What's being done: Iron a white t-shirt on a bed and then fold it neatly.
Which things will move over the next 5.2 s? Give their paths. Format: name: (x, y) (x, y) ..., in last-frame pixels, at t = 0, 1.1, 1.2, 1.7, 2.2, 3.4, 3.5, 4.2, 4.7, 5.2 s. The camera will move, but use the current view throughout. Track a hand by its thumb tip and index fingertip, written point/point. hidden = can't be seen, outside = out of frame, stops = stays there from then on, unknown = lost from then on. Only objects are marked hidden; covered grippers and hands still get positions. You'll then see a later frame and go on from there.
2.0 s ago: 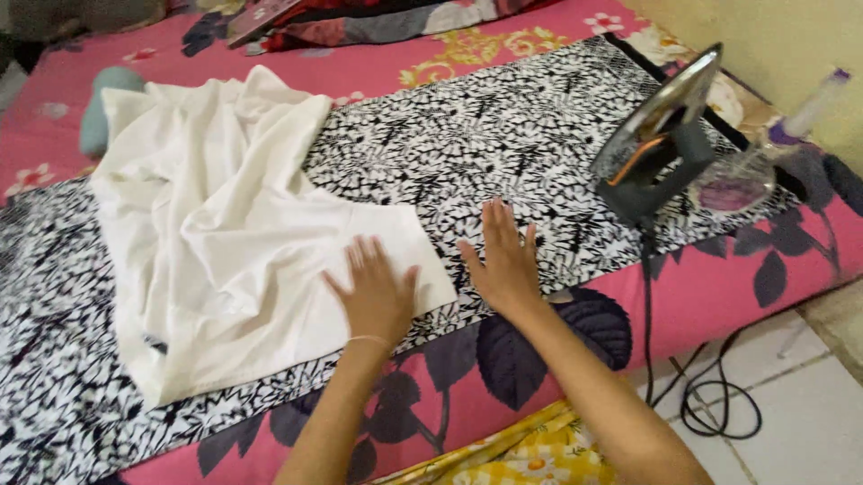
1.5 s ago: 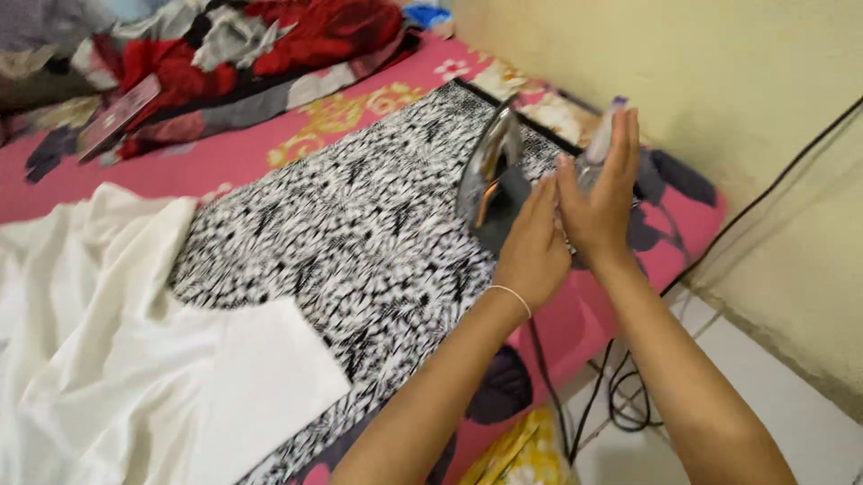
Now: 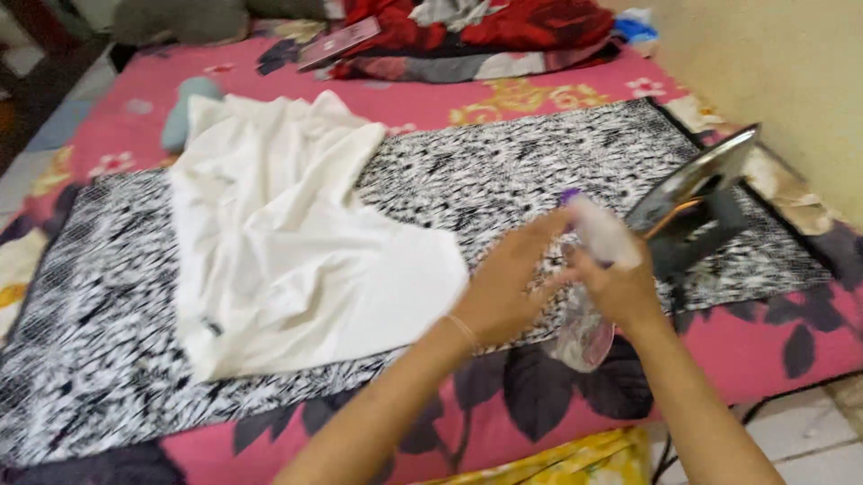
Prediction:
dark grey and chrome clothes iron: (690, 209) (690, 209) (690, 209) (690, 209) (690, 209) (669, 197) (671, 200) (699, 200) (648, 177) (475, 277)
clear spray bottle with purple nozzle: (591, 290) (538, 361) (543, 363) (583, 367) (571, 300) (575, 210) stops
left hand: (569, 277)/(565, 212) (274, 275)/(286, 263) (266, 275)/(278, 262) (270, 274)/(282, 262) (275, 277)/(285, 267) (287, 267)/(289, 281) (288, 267)/(288, 277) (307, 270)/(297, 253) (305, 272)/(306, 260) (283, 267)/(295, 261)
right hand: (579, 243)/(585, 215) (485, 337)/(477, 315) (488, 342)/(484, 317) (527, 345)/(523, 324) (539, 280)/(547, 238) (683, 204)/(751, 188) (685, 202)/(741, 198) (723, 184)/(741, 187) (669, 129)/(700, 143) (428, 271)/(444, 248)

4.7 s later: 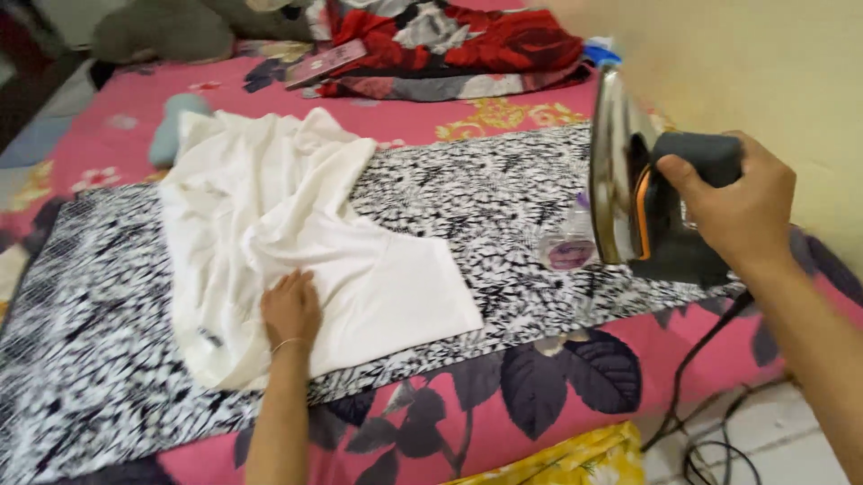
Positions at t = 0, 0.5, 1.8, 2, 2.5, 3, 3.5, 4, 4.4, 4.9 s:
dark grey and chrome clothes iron: (654, 195) (476, 291) (432, 316) (397, 329) (446, 302) (399, 321) (433, 299) (426, 305) (466, 289) (462, 295)
left hand: (310, 286)/(310, 274) (289, 281)/(301, 275) (316, 342)/(309, 313) (310, 335)/(305, 313) (302, 321)/(299, 305) (299, 323)/(299, 305) (297, 323)/(298, 306) (296, 325)/(300, 304) (301, 320)/(305, 303) (382, 273)/(384, 247)
right hand: (674, 153)/(700, 166) (444, 284)/(457, 262) (410, 329)/(435, 306) (370, 347)/(395, 322) (426, 303)/(455, 287) (367, 337)/(395, 311) (408, 307)/(435, 289) (397, 309)/(422, 285) (440, 255)/(480, 255) (439, 253)/(473, 272)

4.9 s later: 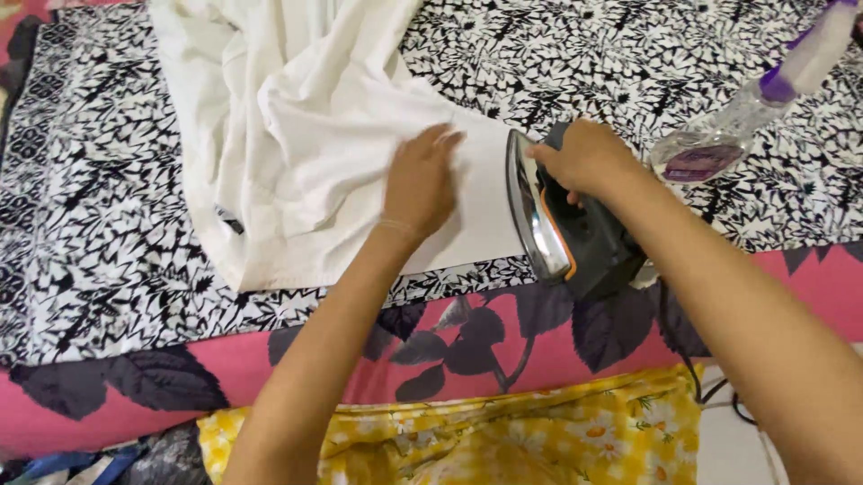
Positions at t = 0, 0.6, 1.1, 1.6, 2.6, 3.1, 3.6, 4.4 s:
dark grey and chrome clothes iron: (566, 216) (555, 202) (544, 192) (522, 179) (526, 182) (540, 193) (587, 240) (498, 202)
left hand: (451, 168)/(457, 133) (455, 138)/(457, 119) (443, 123)/(449, 114) (435, 121)/(444, 120) (429, 108)/(436, 114) (432, 130)/(432, 120) (447, 217)/(440, 178) (368, 201)/(367, 177)
right hand: (529, 151)/(569, 183) (523, 143)/(557, 167) (507, 139)/(545, 159) (480, 121)/(517, 140) (488, 130)/(524, 123) (504, 139)/(539, 138) (548, 174)/(587, 201) (476, 118)/(495, 152)

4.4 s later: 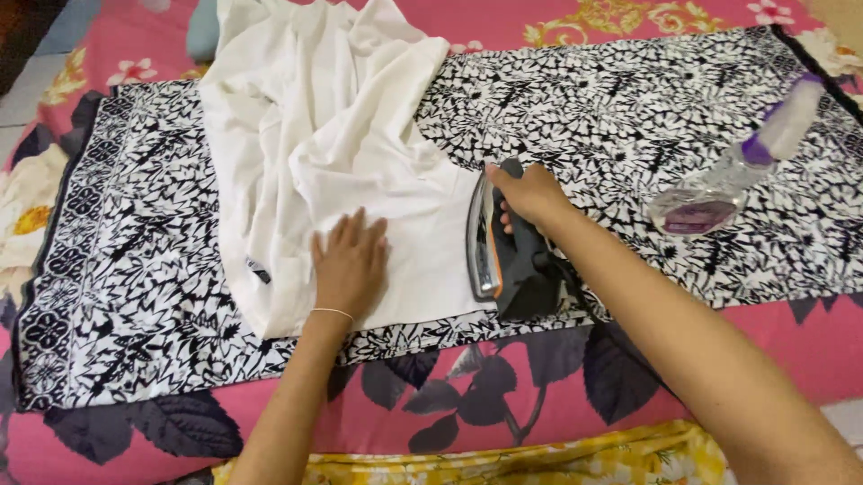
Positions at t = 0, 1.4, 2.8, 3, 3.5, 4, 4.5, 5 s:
dark grey and chrome clothes iron: (510, 245) (461, 232) (441, 272) (432, 298) (459, 229) (431, 300) (566, 256) (559, 243)
left hand: (385, 245)/(384, 222) (366, 247)/(368, 222) (360, 247)/(366, 224) (360, 247)/(366, 224) (361, 248)/(366, 225) (358, 247)/(363, 224) (372, 242)/(375, 224) (453, 191)/(457, 178)
right hand: (487, 168)/(505, 198) (478, 152)/(468, 178) (462, 193)/(450, 221) (453, 227)/(441, 253) (478, 149)/(465, 177) (446, 225)/(437, 251) (555, 187)/(563, 206) (529, 191)/(567, 193)

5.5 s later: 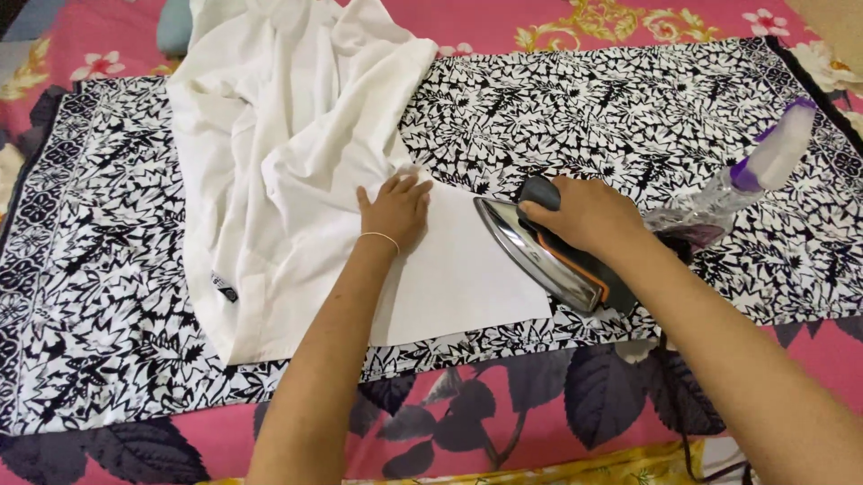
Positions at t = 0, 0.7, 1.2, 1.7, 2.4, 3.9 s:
dark grey and chrome clothes iron: (560, 253) (524, 228) (531, 233) (570, 271) (562, 266) (572, 275)
left hand: (423, 199)/(428, 185) (421, 198)/(427, 188) (419, 197)/(427, 188) (459, 219)/(457, 187) (464, 237)/(450, 200) (360, 271)/(357, 236)
right hand: (520, 212)/(555, 202) (488, 189)/(519, 182) (497, 196)/(529, 186) (543, 220)/(579, 216) (528, 213)/(562, 215) (542, 225)/(574, 225)

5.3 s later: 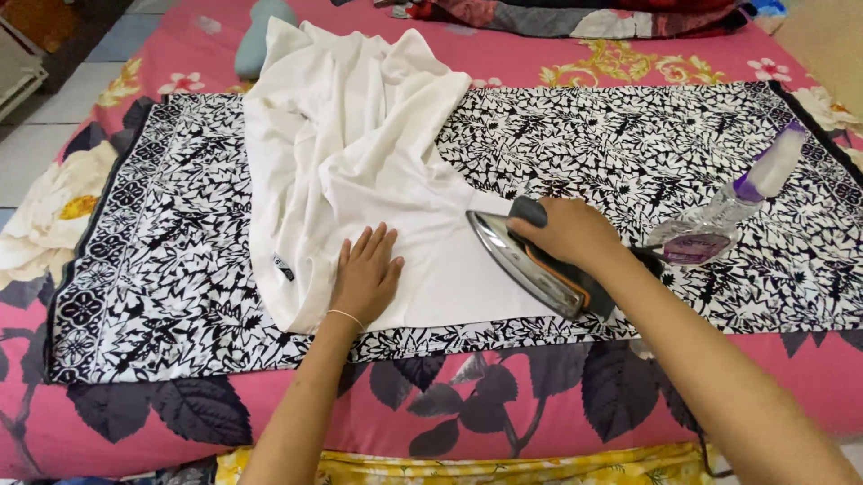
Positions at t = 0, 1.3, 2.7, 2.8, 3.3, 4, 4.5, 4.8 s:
white t-shirt: (367, 182) (367, 182) (367, 182) (367, 182) (367, 182) (367, 182) (384, 198) (366, 182)
dark grey and chrome clothes iron: (542, 263) (535, 284) outside outside outside outside (833, 257) (833, 257)
left hand: (398, 263)/(391, 233) (393, 263)/(388, 234) (541, 277)/(510, 232) (574, 284)/(548, 234) (687, 328)/(688, 284) (554, 303)/(560, 266) (399, 346)/(399, 306) (325, 301)/(330, 287)
right hand: (511, 224)/(543, 221) (510, 258)/(542, 247) (835, 336)/(850, 316) outside (860, 232)/outside (851, 234)/outside (526, 319)/(527, 296) (513, 317)/(501, 297)

